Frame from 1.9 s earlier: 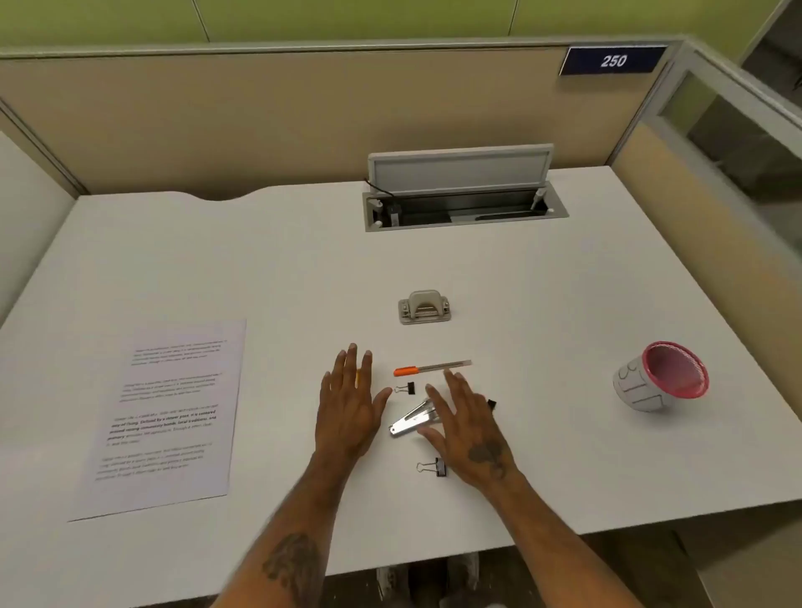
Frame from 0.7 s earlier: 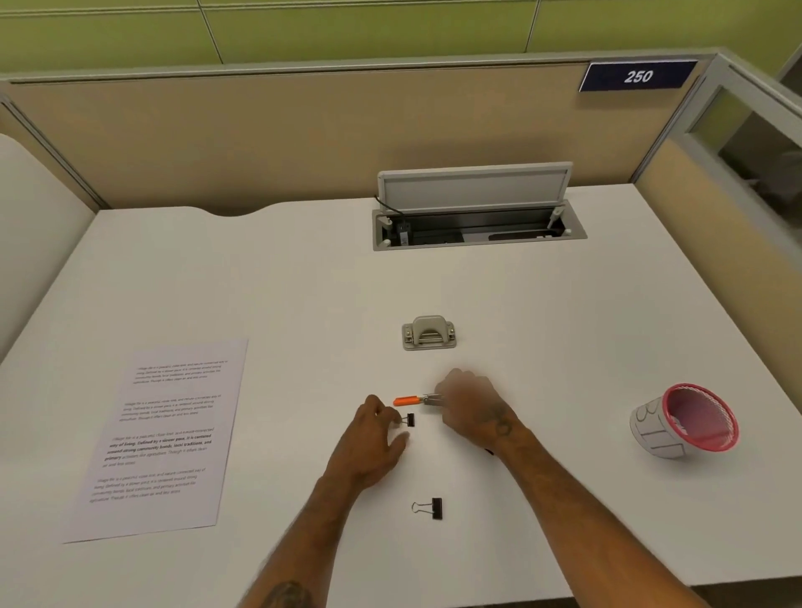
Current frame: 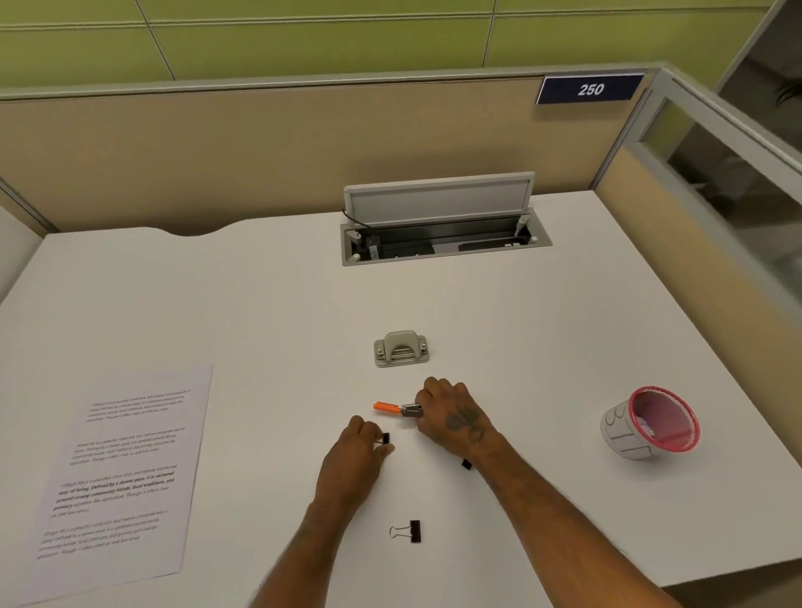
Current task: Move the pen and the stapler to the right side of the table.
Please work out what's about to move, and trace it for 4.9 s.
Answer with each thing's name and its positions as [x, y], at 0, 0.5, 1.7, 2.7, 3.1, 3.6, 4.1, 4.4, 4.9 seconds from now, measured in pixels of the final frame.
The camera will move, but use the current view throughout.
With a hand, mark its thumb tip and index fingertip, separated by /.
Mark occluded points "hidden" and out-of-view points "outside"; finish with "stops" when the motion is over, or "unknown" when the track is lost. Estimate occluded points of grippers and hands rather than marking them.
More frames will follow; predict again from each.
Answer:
pen with orange cap: [406, 410] [446, 381] [606, 330] [597, 339] stops
small silver stapler: [415, 410] [458, 384] [611, 334] [602, 323] [617, 328] stops
small black binder clip: [385, 439] [379, 440] [573, 337] [577, 344] stops
black binder clip: [410, 532] [410, 532] [410, 532] [410, 532] [410, 532] [410, 532] [414, 526] [412, 521] [515, 384]
black binder clip: [466, 464] [466, 464] [466, 464] [466, 464] [466, 464] [465, 461] [464, 458] [479, 467] [560, 360]
left hand: [389, 440]/[378, 434] [390, 445]/[376, 427] [592, 334]/[572, 327] [594, 335]/[568, 310] [543, 352]/[519, 306] [431, 480]/[413, 422] [425, 553]/[433, 527] [388, 594]/[417, 543] [513, 412]/[523, 393]
right hand: [434, 429]/[435, 418] [464, 399]/[475, 396] [623, 332]/[624, 333] [603, 315]/[607, 300] [582, 299]/[577, 267] [458, 449]/[465, 400] [473, 523]/[456, 480] [489, 539]/[481, 518] [566, 363]/[553, 332]

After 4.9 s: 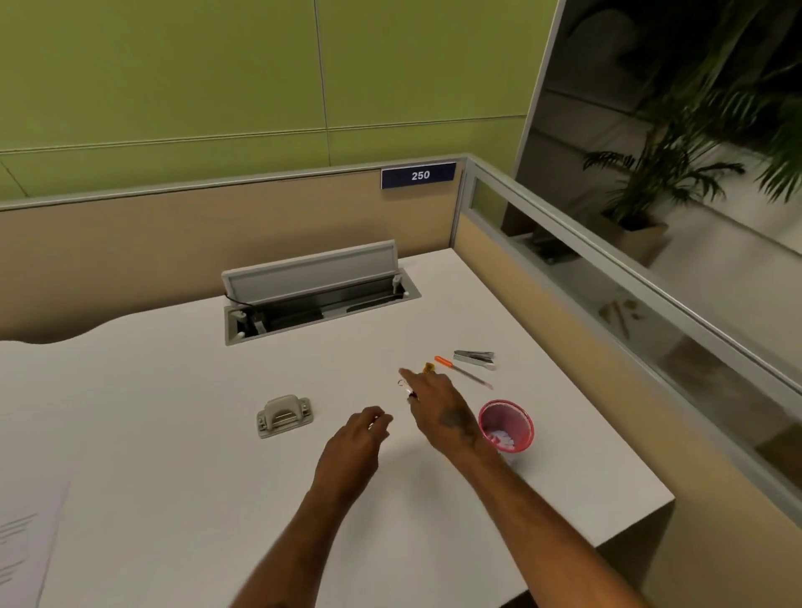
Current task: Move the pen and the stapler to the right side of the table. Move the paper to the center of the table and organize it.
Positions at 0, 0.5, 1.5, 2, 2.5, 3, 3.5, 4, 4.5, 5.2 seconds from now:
black binder clip: [373, 421] hidden hidden [454, 399] stops
black binder clip: [410, 391] [489, 374] stops
printed white paper sheets: [23, 558] [23, 558] [23, 558] [23, 558] [23, 558] [23, 558] outside outside outside [51, 580]
left hand: [380, 448]/[386, 428] [444, 405]/[454, 389] [349, 372]/[327, 337] [182, 480]/[153, 437] [24, 595]/outside outside outside outside outside outside
right hand: [414, 393]/[401, 369] [494, 380]/[484, 370] [388, 359]/[404, 328] [244, 451]/[271, 406] [101, 545]/[129, 485] outside/[19, 547] outside/[41, 581] outside/[31, 584] [7, 588]/[9, 592] [96, 575]/[98, 566]

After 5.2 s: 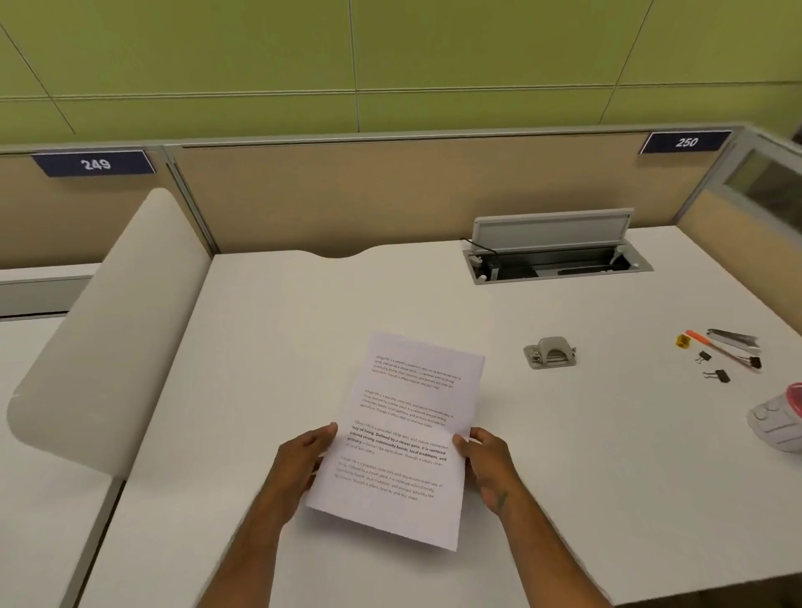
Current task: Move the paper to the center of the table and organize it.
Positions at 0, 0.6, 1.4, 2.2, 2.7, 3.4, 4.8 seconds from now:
printed white paper sheets: [401, 436] [511, 439] [589, 446] [577, 433] [576, 424] [574, 420] [571, 406]
left hand: [337, 427]/[342, 433] [495, 471]/[474, 459] [546, 445]/[532, 433] [516, 408]/[502, 395] [516, 405]/[492, 390] [513, 400]/[485, 389] [554, 407]/[521, 379]
right hand: [454, 441]/[451, 435] [558, 458]/[553, 451] [671, 413]/[655, 414] [648, 412]/[638, 404] [650, 401]/[645, 392] [648, 397]/[644, 387] [641, 388]/[638, 381]

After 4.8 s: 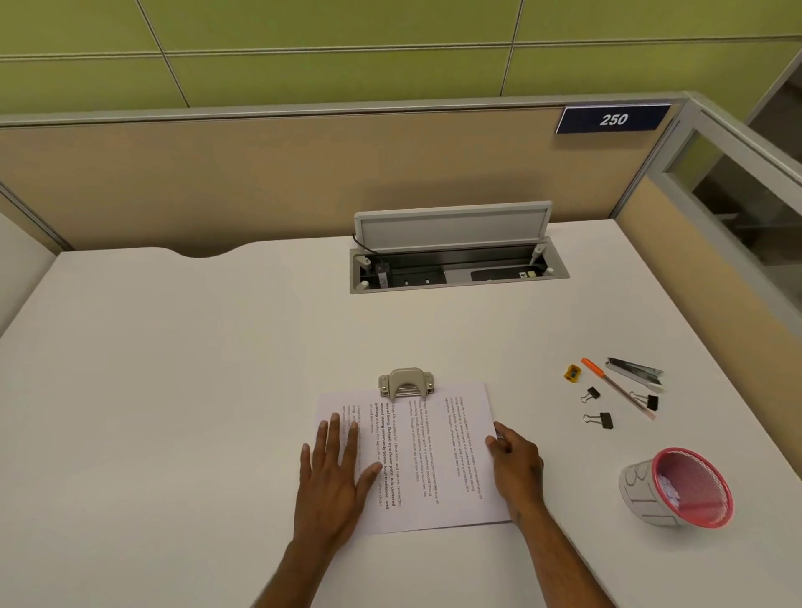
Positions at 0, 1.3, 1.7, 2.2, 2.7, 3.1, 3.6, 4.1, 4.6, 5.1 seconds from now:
printed white paper sheets: [410, 456] [406, 455] [406, 455] [406, 455] [406, 455] [408, 456] [406, 455] [404, 455] [410, 465] [402, 514]
left hand: [373, 466]/[350, 424] [374, 470]/[349, 432] [374, 471]/[349, 432] [374, 472]/[348, 431] [359, 469]/[317, 446] [376, 495]/[311, 493] [373, 492]/[308, 490] [317, 472]/[296, 480] [314, 489]/[322, 500] [296, 564]/[305, 561]
right hand: [494, 438]/[499, 425] [369, 402]/[402, 370] [367, 391]/[400, 362] [375, 404]/[410, 369] [476, 461]/[509, 445] [472, 471]/[505, 467] [466, 473]/[493, 468] [484, 449]/[499, 454] [504, 463]/[497, 468] [510, 502]/[495, 512]

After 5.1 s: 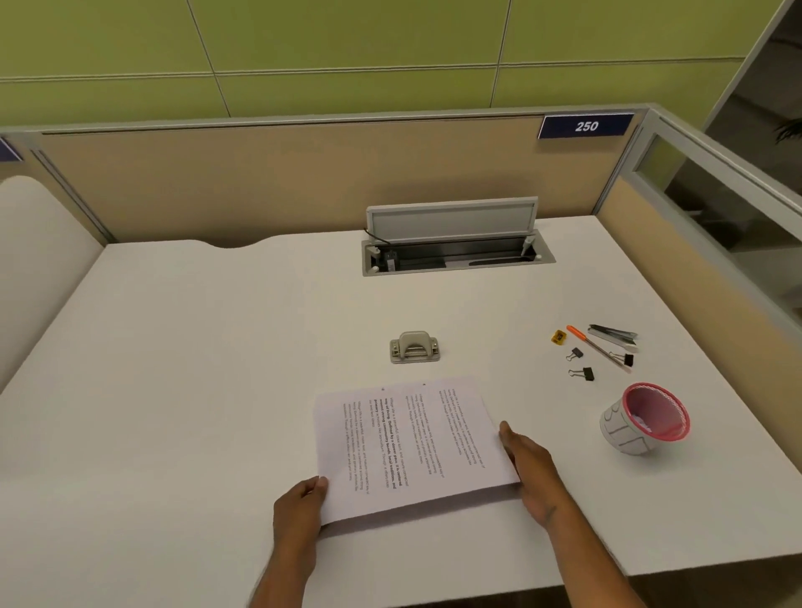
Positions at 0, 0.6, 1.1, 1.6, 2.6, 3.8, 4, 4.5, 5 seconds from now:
printed white paper sheets: [412, 449] [421, 470] [400, 417] [404, 384] [408, 413] [406, 381] [393, 383] [218, 459] [182, 460]
left hand: [323, 484]/[330, 482] [367, 552]/[366, 547] [356, 383]/[341, 376] [347, 392]/[344, 389] [344, 414]/[346, 395] [339, 411]/[351, 403] [328, 403]/[323, 388] [147, 469]/[145, 451] [111, 471]/[111, 458]
right hand: [503, 426]/[491, 438] [447, 500]/[446, 477] [437, 428]/[429, 410] [448, 396]/[441, 381] [465, 411]/[460, 390] [460, 397]/[450, 388] [441, 392]/[439, 387] [270, 451]/[256, 449] [239, 455]/[242, 448]

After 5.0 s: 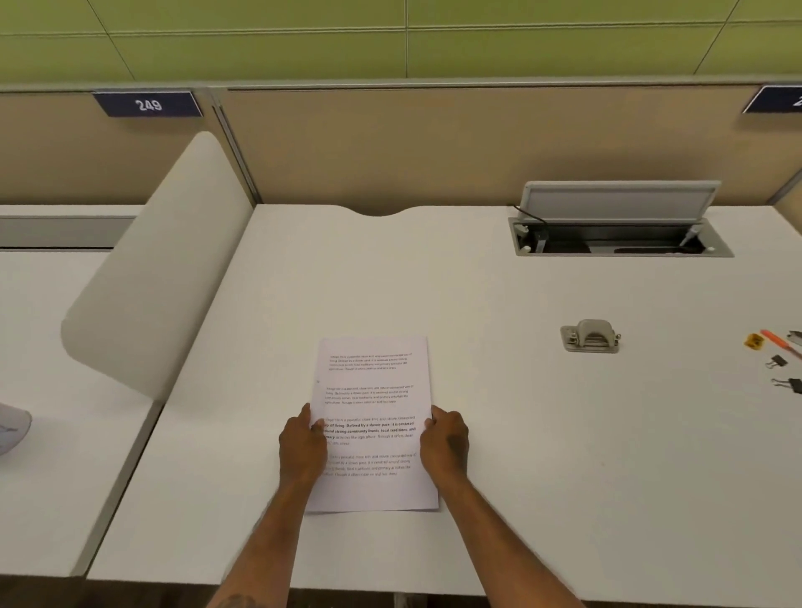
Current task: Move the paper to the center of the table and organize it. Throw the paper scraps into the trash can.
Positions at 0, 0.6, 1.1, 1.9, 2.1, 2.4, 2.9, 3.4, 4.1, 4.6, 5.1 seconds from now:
left hand: [317, 424]/[307, 410] [435, 426]/[420, 398] [540, 456]/[522, 417] [557, 452]/[537, 415] [563, 448]/[537, 412] [572, 451]/[548, 412] stops
right hand: [438, 425]/[434, 418] [466, 492]/[488, 462] [574, 489]/[599, 449] [632, 502]/[627, 445] [659, 604]/[627, 516] [655, 517]/[640, 455] [660, 445]/[655, 424] [689, 474]/[675, 443] [671, 447]/[644, 420] [628, 468]/[614, 446] [661, 470]/[653, 485]

